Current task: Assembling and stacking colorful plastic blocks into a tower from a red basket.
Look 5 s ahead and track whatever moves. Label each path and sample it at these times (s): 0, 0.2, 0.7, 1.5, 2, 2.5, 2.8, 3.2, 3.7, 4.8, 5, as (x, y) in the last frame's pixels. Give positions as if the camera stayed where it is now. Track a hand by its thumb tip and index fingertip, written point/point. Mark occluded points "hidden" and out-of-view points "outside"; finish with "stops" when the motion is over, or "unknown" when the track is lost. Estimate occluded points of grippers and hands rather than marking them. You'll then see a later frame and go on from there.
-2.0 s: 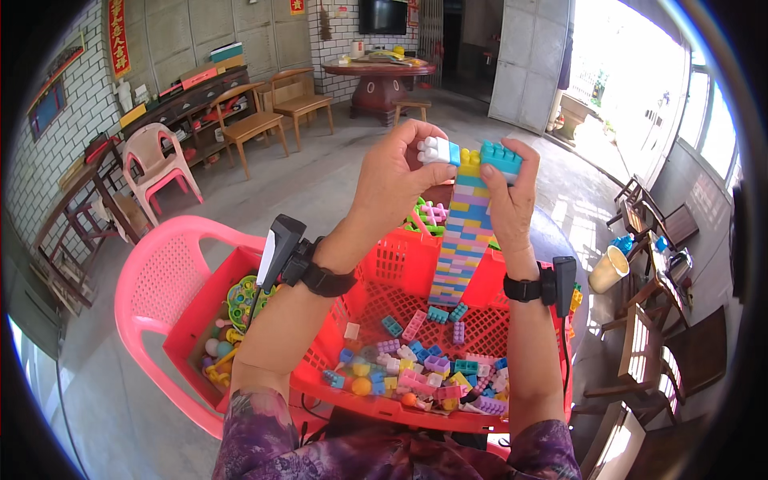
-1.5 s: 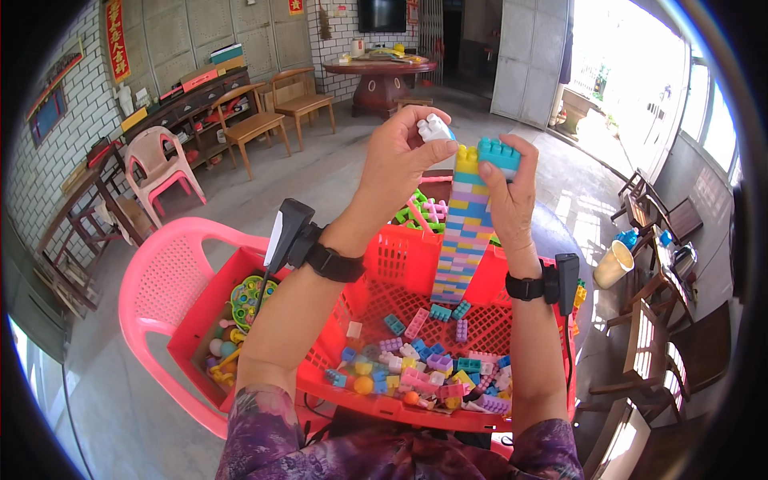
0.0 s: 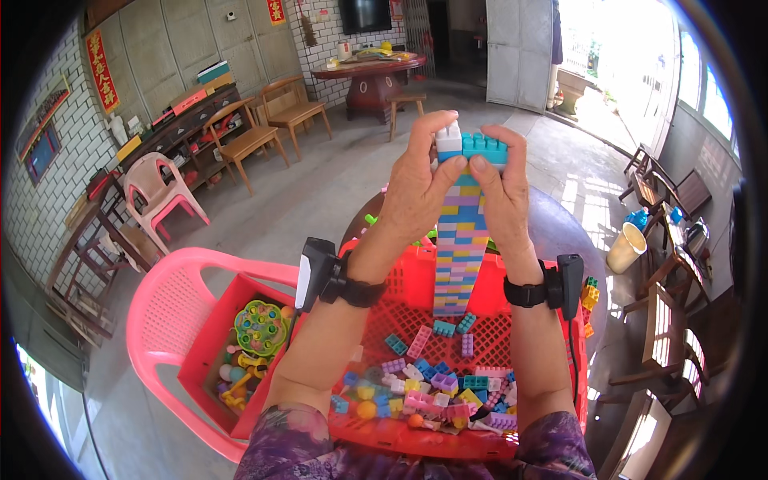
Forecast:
white block: (449, 137) (452, 135) (453, 122) (478, 101) (518, 127) (499, 126) (491, 128) (497, 125) (490, 128) (496, 131) (488, 130)
blue block: (449, 155) (449, 155) (453, 149) (453, 143) (454, 144) (453, 145) (453, 144) (453, 144) (453, 144) (459, 138) (450, 134)
left hand: (465, 159)/(451, 117) (472, 153)/(451, 115) (476, 153)/(462, 136) (475, 156)/(461, 140) (475, 157)/(461, 141) (475, 157)/(462, 142) (476, 157)/(463, 142) (475, 156)/(462, 142) (477, 157)/(462, 141) (481, 147)/(470, 130) (474, 138)/(468, 129)
right hand: (477, 156)/(487, 131) (484, 155)/(492, 131) (454, 127)/(459, 120) (473, 97)/(471, 106) (528, 112)/(521, 122) (502, 118)/(502, 121) (489, 121)/(493, 126) (498, 119)/(499, 124) (493, 122)/(493, 126) (497, 134)/(497, 133) (489, 139)/(489, 139)

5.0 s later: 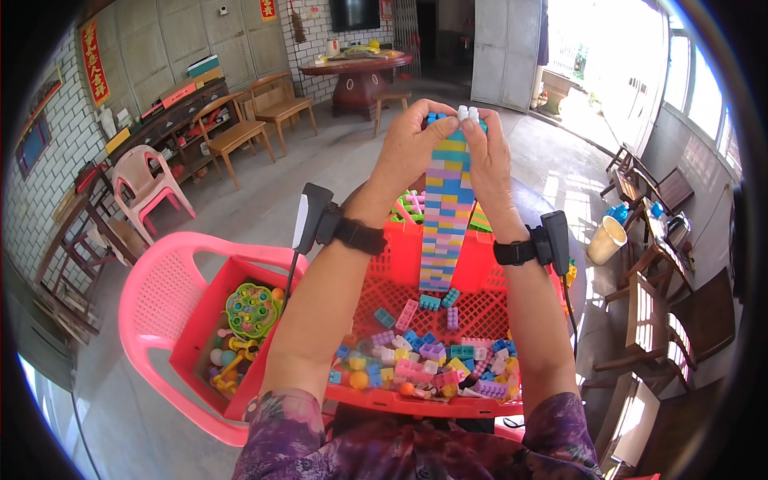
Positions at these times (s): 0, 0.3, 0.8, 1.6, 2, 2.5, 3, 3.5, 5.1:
tall multicolored block tower: (446, 211) (448, 211) (452, 208) (450, 212) (447, 220) (452, 206) (451, 203) (445, 217) (440, 236)
white block: (468, 115) (470, 115) (483, 120) hidden hidden (483, 110) (471, 125) hidden hidden
blue block: (436, 119) (437, 115) (451, 120) hidden hidden (445, 116) (436, 133) hidden hidden
teal block: (430, 302) (430, 302) (430, 302) (430, 302) (430, 302) (435, 293) (442, 283) hidden (375, 298)
left hand: (456, 121)/(451, 115) (461, 119)/(454, 115) (473, 136)/(467, 129) (483, 147)/(474, 118) (411, 268)/(409, 258) (420, 311)/(431, 303) (439, 295)/(449, 279) (378, 300)/(378, 294) (416, 333)/(420, 330)
right hand: (469, 122)/(469, 124) (467, 141)/(466, 141) (460, 154)/(473, 145) (456, 146)/(477, 138) (459, 145)/(474, 129) (452, 152)/(471, 143) (447, 164)/(465, 151) (457, 149)/(467, 129) (442, 176)/(450, 157)

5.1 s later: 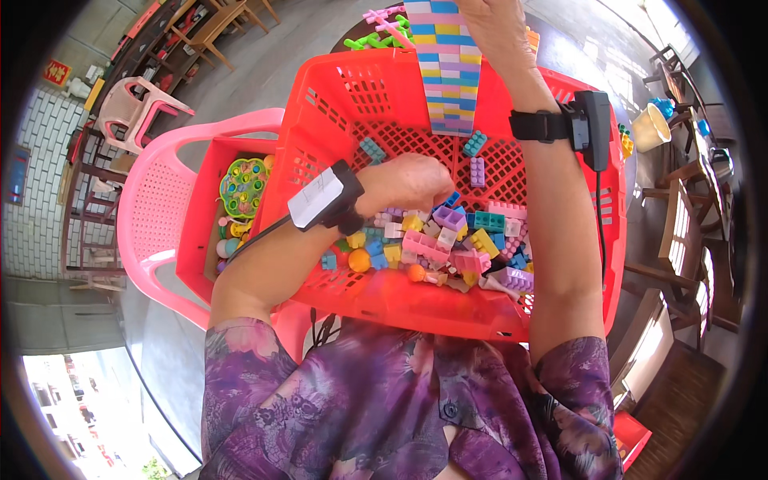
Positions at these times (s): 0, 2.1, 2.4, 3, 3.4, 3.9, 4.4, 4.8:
tall multicolored block tower: (449, 58) (444, 19) (445, 20) (440, 17) (442, 18) (445, 21) (450, 17) (452, 9)

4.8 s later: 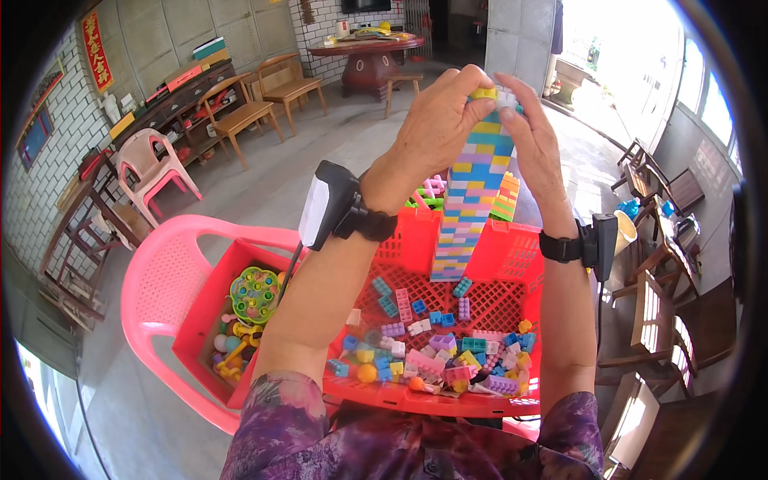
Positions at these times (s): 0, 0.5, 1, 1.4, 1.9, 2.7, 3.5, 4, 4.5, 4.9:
tall multicolored block tower: (470, 196) (470, 192) (473, 194) (480, 196) (488, 208) (485, 220) (497, 201) stops
white block: (505, 98) (500, 98) (507, 104) (513, 105) (537, 109) hidden (548, 124) stops
yellow block: (484, 92) (483, 92) (491, 99) (498, 105) (518, 103) hidden (525, 110) stops
small blue square block: (448, 319) (448, 319) (448, 319) (448, 319) (448, 319) (448, 319) (468, 258) (486, 186) (495, 171) (454, 274)
left hand: (490, 107)/(484, 85) (486, 96)/(480, 85) (499, 95)/(489, 88) (503, 119)/(497, 97) (526, 128)/(519, 93) (511, 201)/(527, 178) (434, 318)/(441, 316) (490, 213)/(496, 180) (500, 180)/(506, 157) (453, 280)/(465, 270)
right hand: (507, 110)/(512, 80) (479, 116)/(491, 85) (482, 120)/(505, 85) (491, 121)/(507, 89) (499, 169)/(516, 139) (493, 197)/(501, 170) (497, 210)/(512, 186) stops

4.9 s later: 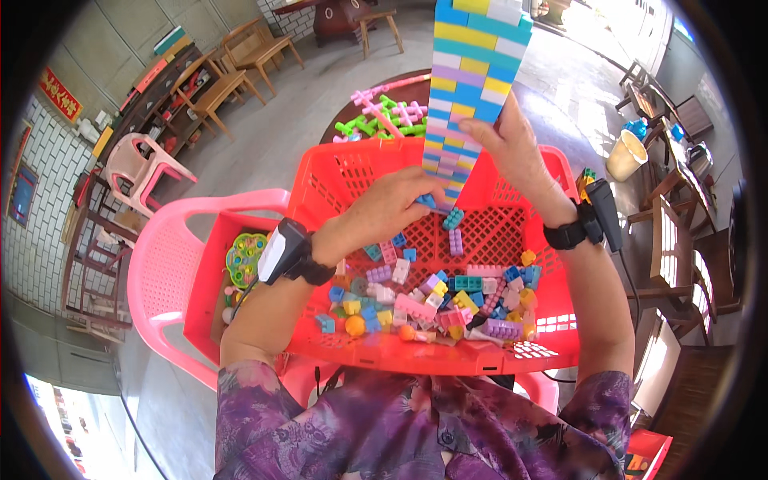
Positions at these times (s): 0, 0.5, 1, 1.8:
tall multicolored block tower: (463, 108) (461, 109) (462, 108) (456, 127)
small blue square block: (426, 202) (430, 205) (433, 220) (416, 224)
left hand: (429, 208)/(441, 195) (432, 218)/(441, 202) (433, 233)/(443, 218) (413, 234)/(421, 222)
right hand: (465, 117)/(480, 87) (463, 115)/(479, 86) (465, 120)/(480, 89) (472, 109)/(481, 62)

